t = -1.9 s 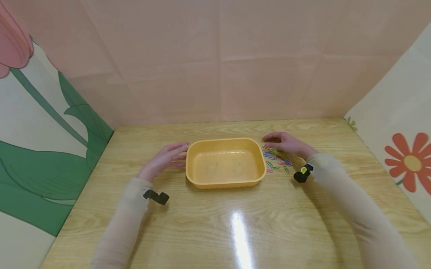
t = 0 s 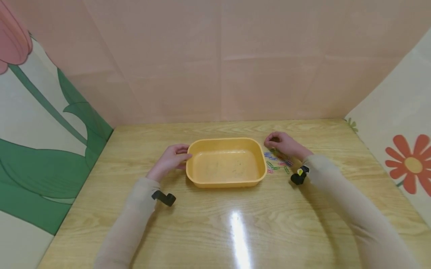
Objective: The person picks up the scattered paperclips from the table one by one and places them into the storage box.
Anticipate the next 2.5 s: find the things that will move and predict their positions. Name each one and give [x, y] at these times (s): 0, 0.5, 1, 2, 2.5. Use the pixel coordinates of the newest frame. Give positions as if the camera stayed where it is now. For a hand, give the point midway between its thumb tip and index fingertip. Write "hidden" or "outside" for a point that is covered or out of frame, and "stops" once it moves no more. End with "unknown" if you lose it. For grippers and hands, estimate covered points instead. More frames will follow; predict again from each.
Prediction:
red paperclip: [266, 146] [259, 130] [233, 148] [221, 163] [222, 166]
right hand: [274, 143] [270, 126] [244, 143] [232, 158] [232, 151]

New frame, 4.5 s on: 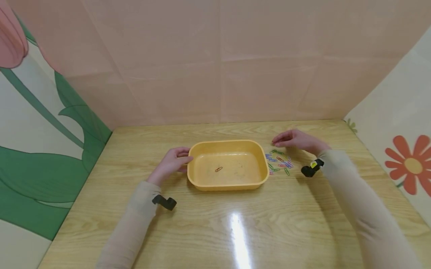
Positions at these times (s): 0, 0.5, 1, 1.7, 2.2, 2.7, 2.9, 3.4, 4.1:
green paperclip: [276, 151] hidden hidden [275, 150] [273, 150] [274, 149] [275, 148] [276, 137] [243, 140]
right hand: [283, 143] [277, 148] [278, 149] [280, 149] [281, 150] [282, 148] [283, 146] [285, 132] [253, 138]

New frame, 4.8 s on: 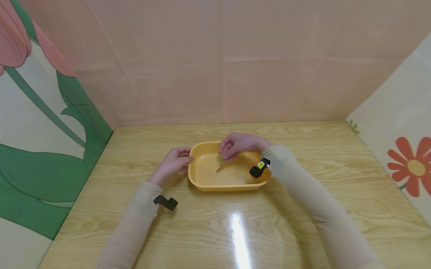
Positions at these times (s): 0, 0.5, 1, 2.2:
green paperclip: [222, 161] [223, 170] [220, 172] [220, 172]
right hand: [231, 155] [229, 164] [234, 153] [278, 138]

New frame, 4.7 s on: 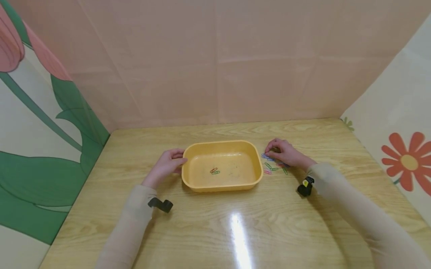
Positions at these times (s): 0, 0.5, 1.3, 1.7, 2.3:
blue paperclip: [265, 155] [265, 154] [266, 153] [267, 144] [250, 138]
right hand: [275, 153] [275, 153] [276, 153] [276, 143] [262, 134]

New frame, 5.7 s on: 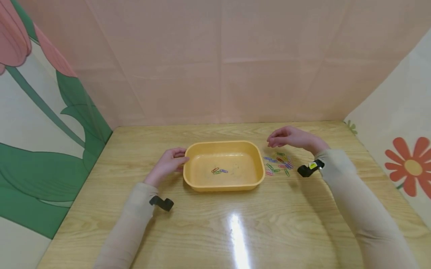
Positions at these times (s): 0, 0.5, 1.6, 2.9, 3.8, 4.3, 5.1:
blue paperclip: [269, 158] [269, 158] [267, 158] [268, 155] [245, 134] [227, 152] [226, 169]
right hand: [278, 141] [279, 150] [274, 157] [276, 153] [255, 133] [236, 148] [233, 154]

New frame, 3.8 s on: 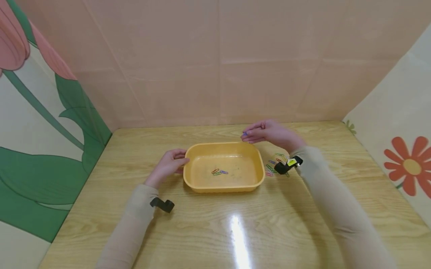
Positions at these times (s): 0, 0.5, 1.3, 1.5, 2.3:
blue paperclip: [244, 135] [227, 153] [226, 170] stops
right hand: [254, 134] [235, 150] [233, 155] [234, 151] [248, 137]

